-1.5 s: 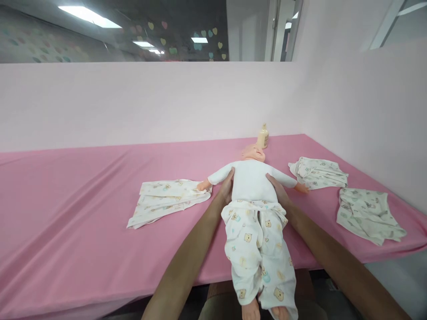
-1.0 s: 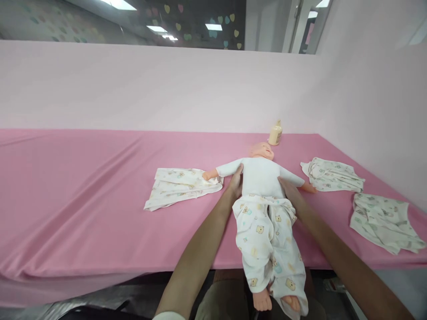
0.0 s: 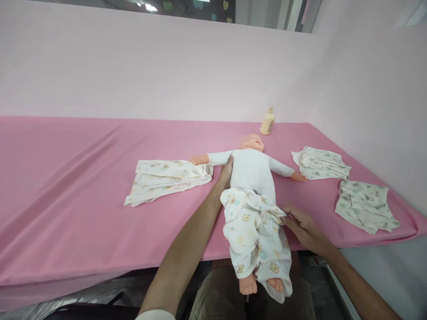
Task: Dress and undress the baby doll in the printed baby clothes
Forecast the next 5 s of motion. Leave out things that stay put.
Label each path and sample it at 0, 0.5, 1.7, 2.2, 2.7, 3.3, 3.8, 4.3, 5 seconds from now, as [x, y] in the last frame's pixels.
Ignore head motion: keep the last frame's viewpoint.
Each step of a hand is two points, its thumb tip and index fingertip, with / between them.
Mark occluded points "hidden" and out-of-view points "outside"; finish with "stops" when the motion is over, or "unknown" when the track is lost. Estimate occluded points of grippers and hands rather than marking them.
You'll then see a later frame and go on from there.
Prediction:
bear-print baby pants: [257, 236] [256, 235] [259, 239] [263, 251] [258, 252] [257, 264] [251, 271] outside hidden
left hand: [233, 153]/[235, 156] [236, 163]/[236, 165] [258, 279]/[240, 230] [259, 281]/[240, 237] [252, 271]/[230, 244] [253, 274]/[235, 258] unknown
right hand: [283, 217]/[278, 221] [281, 232]/[277, 208] [281, 222]/[275, 216] [283, 226]/[279, 222] [269, 294]/[275, 237] [265, 294]/[257, 268] [274, 288]/[273, 288] outside/[276, 311] unknown

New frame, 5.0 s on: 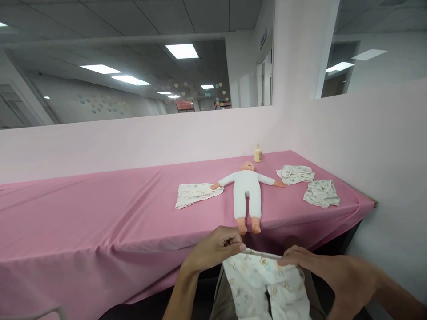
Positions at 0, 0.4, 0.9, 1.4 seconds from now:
bear-print baby pants: [266, 283] [270, 252] [265, 233] [284, 265]
left hand: [246, 244]/[238, 254] [245, 208]/[242, 216] [263, 214]/[250, 192] [277, 251]/[278, 240]
right hand: outside/[278, 266] [288, 207]/[288, 208] [272, 209]/[271, 193] [282, 196]/[284, 192]

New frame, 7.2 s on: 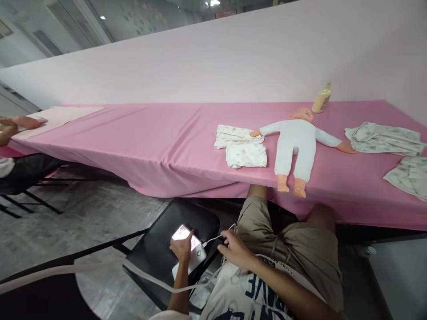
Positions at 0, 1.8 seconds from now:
right hand: [223, 242]/[223, 235] [195, 270]/[198, 267]

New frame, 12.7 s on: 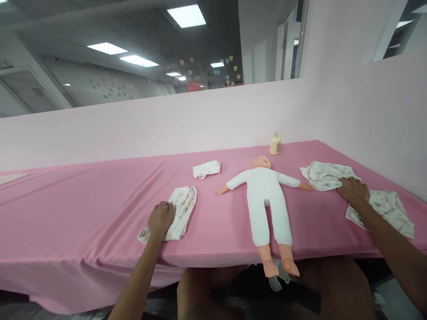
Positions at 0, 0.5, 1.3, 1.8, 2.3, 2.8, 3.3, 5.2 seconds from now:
green-print baby shirt: [327, 175] [328, 175] [326, 206] [322, 267] outside outside outside [255, 174]
left hand: [170, 204]/[169, 206] [169, 205]/[168, 206] [166, 203]/[165, 199] [304, 281]/[306, 247] outside outside outside unknown

